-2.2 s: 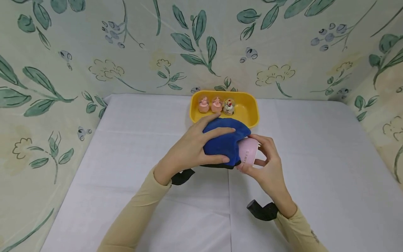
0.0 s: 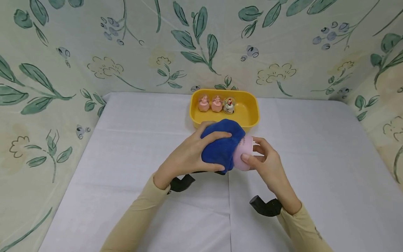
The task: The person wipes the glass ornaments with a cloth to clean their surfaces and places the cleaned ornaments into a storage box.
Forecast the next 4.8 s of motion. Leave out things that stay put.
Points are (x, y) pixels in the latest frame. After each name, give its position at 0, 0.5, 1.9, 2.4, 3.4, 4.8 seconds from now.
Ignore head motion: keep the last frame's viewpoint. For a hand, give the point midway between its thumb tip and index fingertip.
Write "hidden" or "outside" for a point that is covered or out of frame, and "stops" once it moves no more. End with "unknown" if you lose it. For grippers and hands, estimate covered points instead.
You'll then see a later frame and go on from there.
blue cleaning cloth: (222, 145) (217, 143) (220, 143) (215, 142) (213, 143) (217, 143)
large snow globe with pink base: (235, 150) (229, 150) stops
left hand: (230, 153) (226, 148) (228, 149) (223, 146) (221, 147) (225, 150)
right hand: (248, 146) (244, 154) (244, 150) (241, 154) (239, 152) (239, 152)

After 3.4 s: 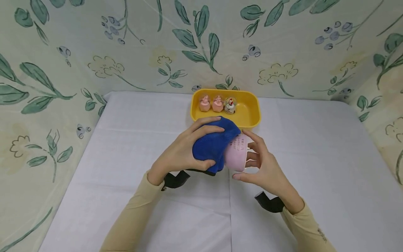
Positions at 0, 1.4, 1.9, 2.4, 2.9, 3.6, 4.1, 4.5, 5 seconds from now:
blue cleaning cloth: (214, 143) (218, 144) (217, 143) (222, 144) (224, 143) (220, 143) (218, 142) (220, 142) (220, 136)
large snow globe with pink base: (227, 150) (230, 150) (229, 150) (233, 150) (235, 150) (233, 148) (231, 149) (233, 149) (235, 147)
left hand: (222, 148) (226, 151) (225, 150) (229, 152) (231, 153) (227, 150) (226, 150) (228, 150) (228, 146)
right hand: (241, 153) (240, 153) (241, 155) (245, 153) (248, 148) (245, 151) (243, 154) (244, 150) (247, 145)

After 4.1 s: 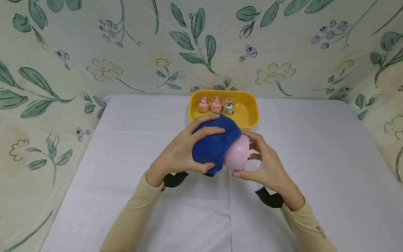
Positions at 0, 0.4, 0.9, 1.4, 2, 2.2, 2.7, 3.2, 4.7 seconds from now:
blue cleaning cloth: (215, 143) (217, 143) (217, 137) (212, 131) (208, 134) (212, 136) (206, 134) (209, 139) (219, 142)
large snow globe with pink base: (228, 149) (230, 149) (232, 147) (233, 145) (235, 148) (235, 152) (243, 147) (251, 144) (241, 146)
left hand: (222, 150) (225, 150) (224, 146) (219, 139) (217, 138) (221, 141) (214, 135) (216, 137) (229, 147)
right hand: (240, 154) (241, 150) (244, 146) (245, 145) (240, 153) (241, 149) (246, 144) (259, 140) (248, 142)

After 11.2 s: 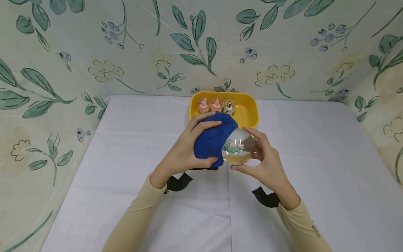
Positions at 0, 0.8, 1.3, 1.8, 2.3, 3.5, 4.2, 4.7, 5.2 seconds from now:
large snow globe with pink base: (231, 145) (236, 145) (230, 146) (235, 145) (232, 147) (233, 146) (240, 140) (240, 138) (236, 138)
right hand: (243, 148) (244, 147) (242, 149) (242, 145) (241, 151) (243, 149) (248, 141) (248, 138) (244, 140)

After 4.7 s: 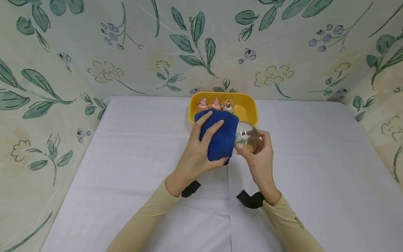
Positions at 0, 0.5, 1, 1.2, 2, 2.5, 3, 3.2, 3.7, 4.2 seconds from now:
blue cleaning cloth: (218, 135) (213, 136) (217, 136) (216, 136) (215, 136) (208, 140) (201, 150) (198, 154) (199, 165) (197, 171)
large snow globe with pink base: (239, 138) (235, 138) (239, 138) (238, 138) (237, 137) (241, 134) (246, 125) (248, 121) (250, 117) (249, 112)
left hand: (228, 143) (224, 141) (229, 143) (227, 142) (225, 142) (217, 144) (209, 153) (207, 156) (207, 168) (213, 174)
right hand: (247, 138) (243, 140) (245, 136) (244, 136) (246, 138) (251, 134) (257, 122) (259, 118) (260, 114) (259, 107)

